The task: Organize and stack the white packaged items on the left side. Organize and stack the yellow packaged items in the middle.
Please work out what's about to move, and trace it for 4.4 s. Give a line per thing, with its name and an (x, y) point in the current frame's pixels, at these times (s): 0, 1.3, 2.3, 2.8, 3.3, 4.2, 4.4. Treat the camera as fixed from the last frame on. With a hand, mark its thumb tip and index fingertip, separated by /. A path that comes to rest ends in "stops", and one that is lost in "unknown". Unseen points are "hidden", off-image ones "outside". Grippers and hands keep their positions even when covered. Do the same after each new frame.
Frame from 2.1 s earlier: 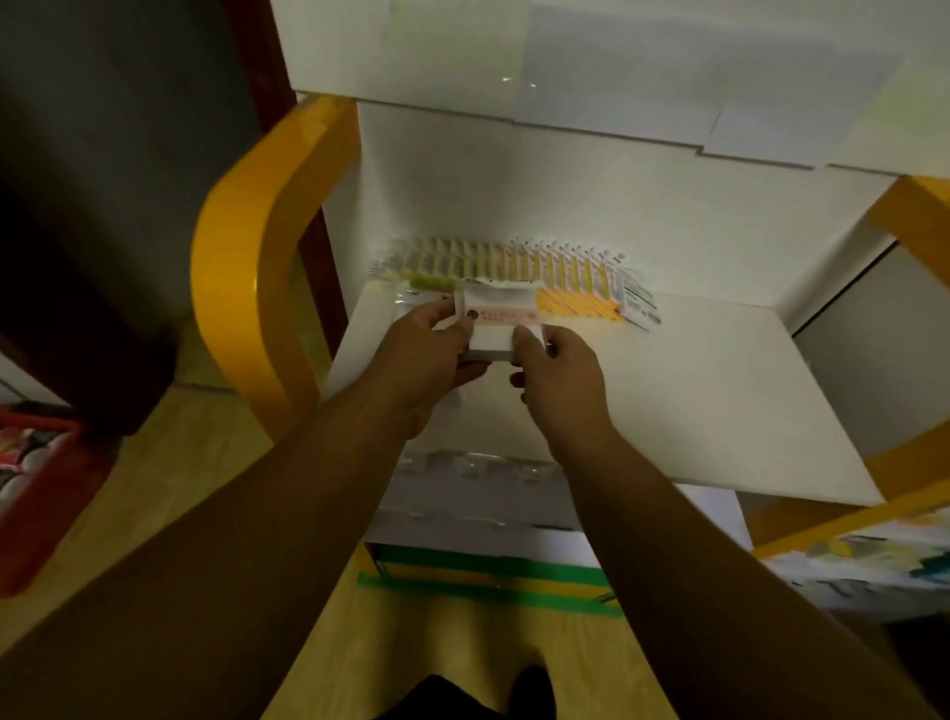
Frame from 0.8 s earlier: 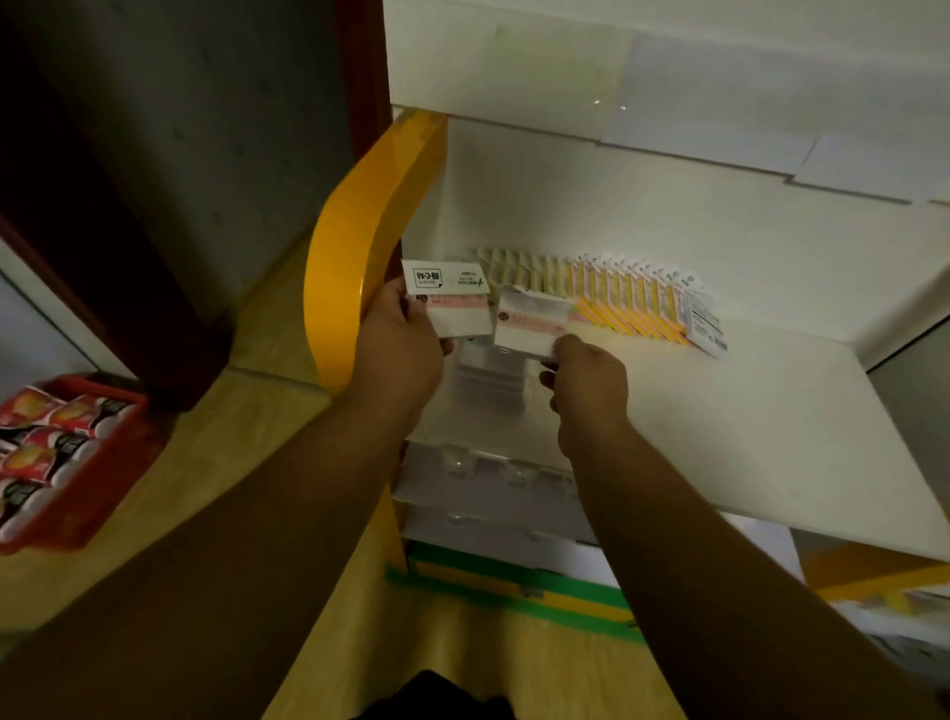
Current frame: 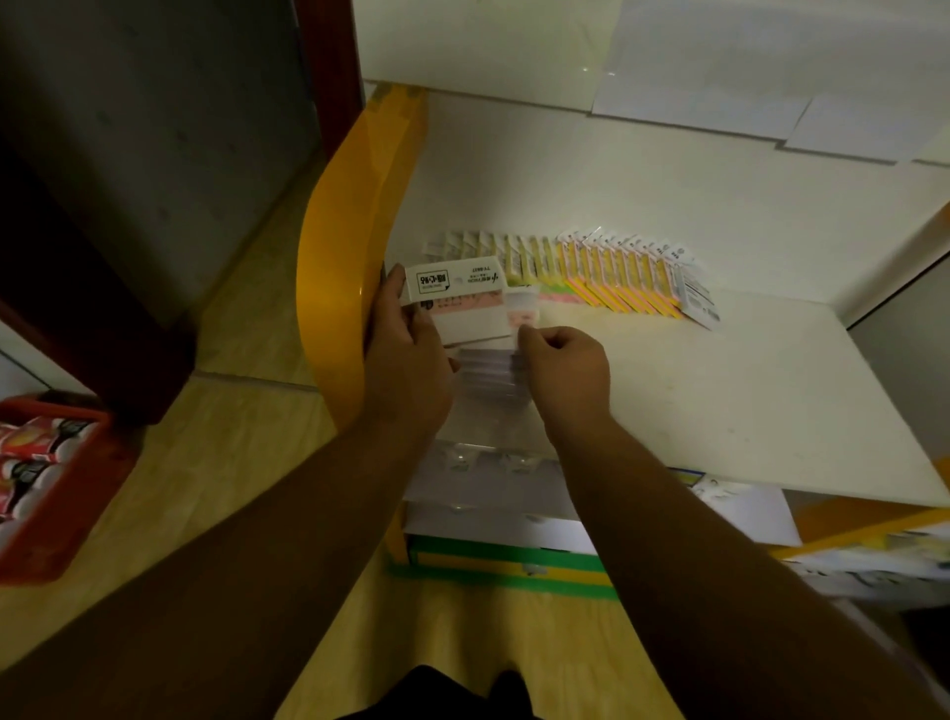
white packet with pink stripe: (460, 300) (494, 309) (497, 313) stops
white packet with blue stripe: (698, 298) (698, 298) (698, 298) (698, 298) (695, 300) (721, 276) (703, 262)
left hand: (420, 305)/(396, 263) (466, 309)/(458, 293) (581, 279)/(565, 241) (735, 298)/(719, 255) (721, 312)/(702, 283) (719, 286)/(702, 285) (707, 268)/(717, 266)
right hand: (526, 323)/(517, 346) (534, 302)/(527, 329) (628, 325)/(656, 316) (762, 319)/(780, 303) (708, 330)/(719, 303) (755, 283)/(744, 290) (735, 269)/(723, 274)

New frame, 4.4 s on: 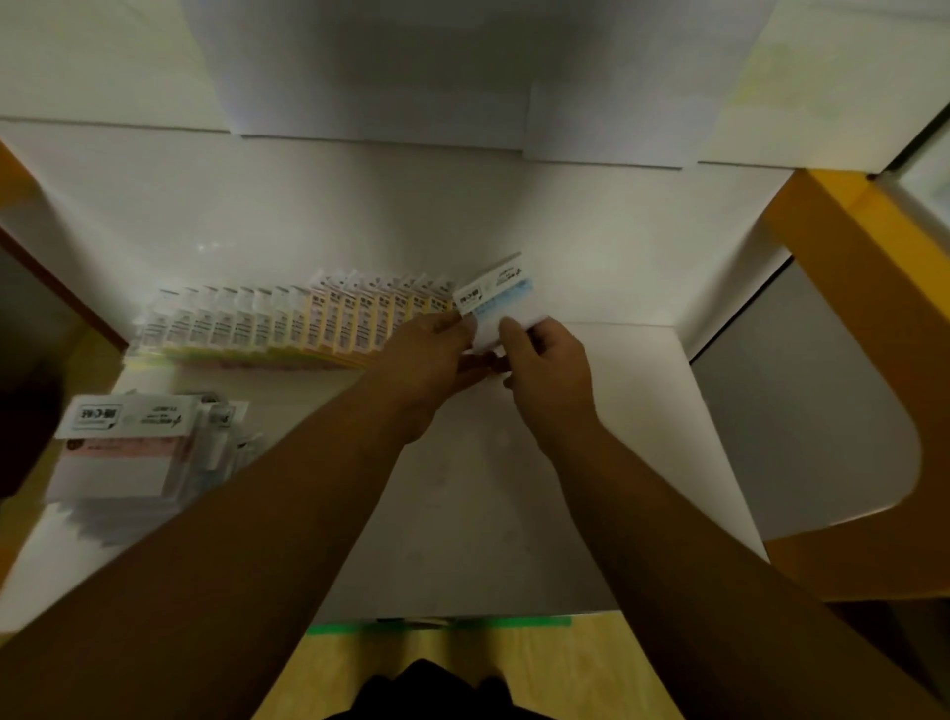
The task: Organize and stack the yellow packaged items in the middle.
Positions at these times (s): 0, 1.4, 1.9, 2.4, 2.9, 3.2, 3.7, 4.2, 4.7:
white packet with blue stripe: (497, 301) (418, 351) (252, 371) (57, 404) (127, 416) (126, 422) (128, 431) (114, 435) (114, 435)
yellow sticky note pack: hidden (509, 363) (392, 398) (352, 431) (387, 447) (371, 432) (387, 431) (407, 451) (404, 459)
left hand: (471, 323)/(483, 319) (396, 382)/(399, 363) (176, 419)/(160, 406) outside (33, 439)/(28, 426) (20, 434)/(18, 420) (29, 426)/(4, 400) (337, 541)/(360, 475) (321, 522)/(331, 460)
right hand: (510, 320)/(503, 324) (525, 377)/(546, 360) (397, 415)/(403, 412) (309, 488)/(331, 474) (370, 491)/(376, 488) (355, 471)/(361, 468) (375, 470)/(389, 458) (409, 487)/(422, 470) (399, 495)/(429, 470)

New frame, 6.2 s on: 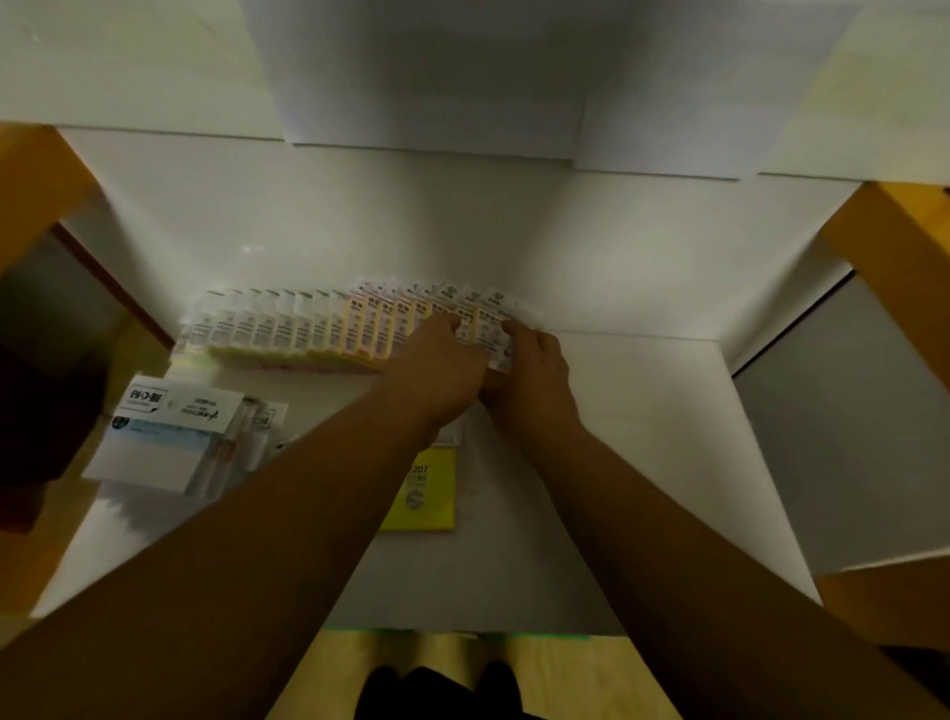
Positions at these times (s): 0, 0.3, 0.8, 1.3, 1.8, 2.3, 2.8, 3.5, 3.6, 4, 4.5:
yellow sticky note pack: hidden (501, 333) (559, 328) (566, 342) (515, 372) (326, 504) (386, 516) (410, 481) (408, 479) (415, 477) (440, 478)
yellow sticky note pack: hidden (513, 334) (568, 327) (566, 347) (518, 375) (340, 497) (340, 500) (306, 421) (303, 419) (336, 444) (391, 462)
left hand: (472, 344)/(455, 310) (494, 343)/(491, 312) (546, 364)/(567, 332) (532, 347)/(557, 360) (466, 376)/(475, 361) (267, 500)/(299, 501) (329, 519)/(347, 502) (265, 447)/(274, 427) (260, 447)/(271, 420) (291, 467)/(301, 446) (346, 486)/(344, 455)
right hand: (472, 370)/(510, 320) (476, 370)/(515, 323) (547, 358)/(562, 334) (567, 349)/(576, 343) (525, 376)/(525, 379) (363, 513)/(348, 528) (416, 532)/(407, 519) (440, 496)/(426, 480) (434, 493)/(427, 477) (430, 487)/(460, 464) (461, 475)/(463, 465)

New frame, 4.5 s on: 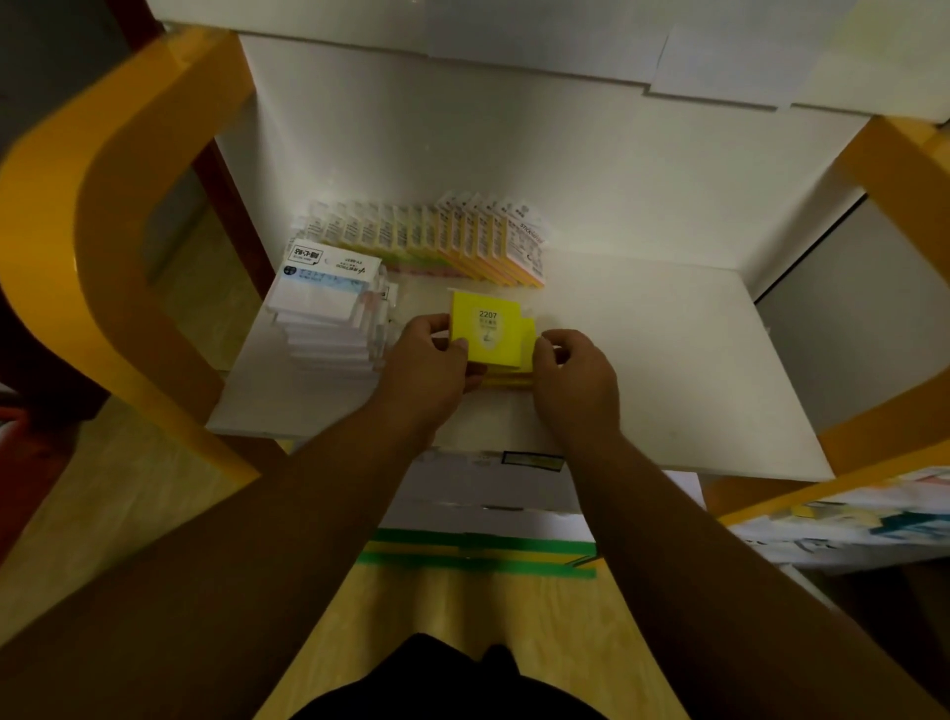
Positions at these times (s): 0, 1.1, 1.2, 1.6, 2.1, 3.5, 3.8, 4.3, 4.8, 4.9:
yellow sticky note pack: (487, 330) (523, 350) (523, 349) (515, 358) stops
yellow sticky note pack: hidden hidden hidden hidden hidden (575, 245) (578, 237) (568, 242) (523, 293) (528, 299)
yellow sticky note pack: hidden hidden hidden hidden hidden (596, 241) (582, 242) (567, 250) (520, 301) (523, 307)
left hand: (458, 337)/(452, 319) (502, 361)/(492, 338) (498, 352)/(480, 321) (512, 293)/(494, 252) (523, 235)/(504, 208) (538, 229)/(547, 219) (556, 241)/(566, 234) (528, 246)/(531, 217) (482, 291)/(481, 262) (489, 298)/(484, 268)
right hand: (546, 338)/(543, 337) (549, 353)/(557, 345) (552, 348)/(567, 337) (534, 319)/(550, 294) (544, 256)/(551, 231) (576, 247)/(587, 249) (579, 243)/(591, 241) (594, 238)/(571, 256) (547, 298)/(542, 291) (546, 299)/(544, 301)

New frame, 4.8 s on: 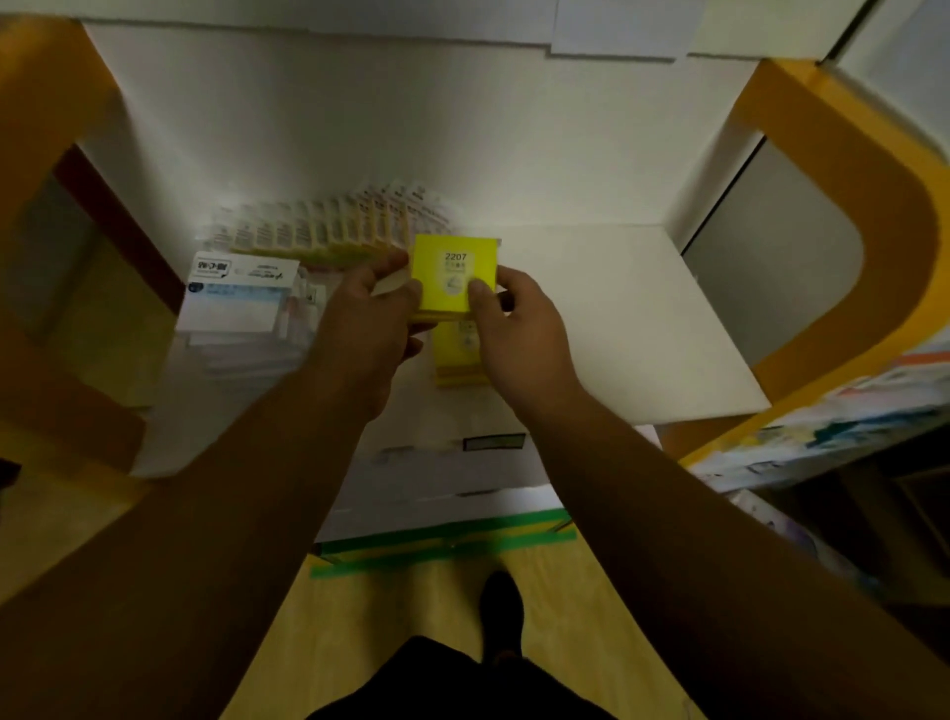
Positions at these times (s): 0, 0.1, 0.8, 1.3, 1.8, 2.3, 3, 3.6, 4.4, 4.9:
yellow sticky note pack: (454, 275) (460, 280) (489, 302) (488, 321) (477, 333) (479, 335) hidden hidden hidden hidden
yellow sticky note pack: (453, 284) (457, 288) (399, 278) (382, 273) (419, 302) (441, 303) (462, 332) (463, 323) (454, 339) (454, 339)
left hand: (412, 279)/(407, 248) (421, 285)/(410, 254) (369, 280)/(357, 258) (347, 288)/(334, 267) (380, 309)/(370, 292) (401, 302)/(394, 288) (453, 332)/(434, 304) (446, 323)/(420, 300) (386, 218)/(377, 193) (411, 213)/(411, 190)
right hand: (479, 276)/(473, 269) (478, 278)/(477, 279) (518, 306)/(512, 289) (506, 321)/(503, 309) (499, 330)/(506, 319) (517, 310)/(512, 317) (505, 307)/(500, 302) (485, 306)/(488, 292) (410, 233)/(410, 211) (416, 214)/(428, 202)

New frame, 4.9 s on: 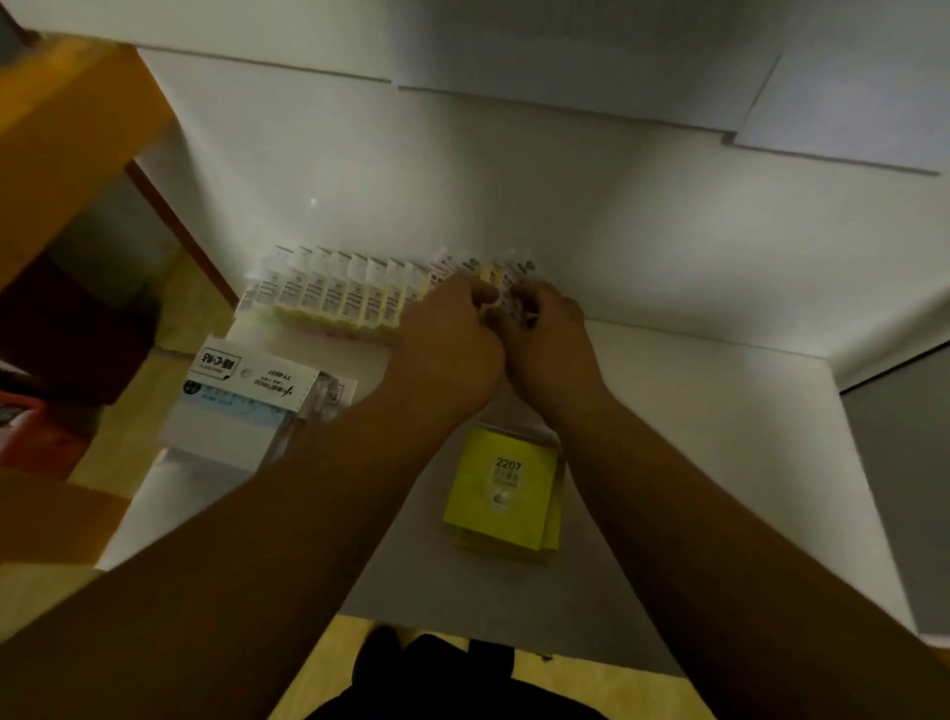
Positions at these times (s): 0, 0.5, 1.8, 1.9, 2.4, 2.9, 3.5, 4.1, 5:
yellow sticky note pack: (505, 301) (559, 316) (459, 454) (465, 468) (548, 489) (511, 483) hidden hidden hidden
yellow sticky note pack: (517, 298) (579, 310) (475, 440) (479, 453) (409, 413) (422, 443) (516, 451) (519, 453) (521, 466)
left hand: (481, 316)/(489, 282) (528, 353)/(562, 322) (409, 443)/(410, 386) (410, 457)/(410, 398) (316, 433)/(320, 393) (345, 459)/(342, 427) (453, 460)/(459, 421) (461, 494)/(453, 445) (435, 339)/(422, 298)
right hand: (490, 306)/(512, 284) (560, 305)/(572, 299) (487, 467)/(486, 450) (483, 490)/(501, 442) (598, 508)/(583, 497) (555, 506)/(558, 479) (561, 495)/(560, 471) (568, 478)/(573, 473) (552, 343)/(543, 332)

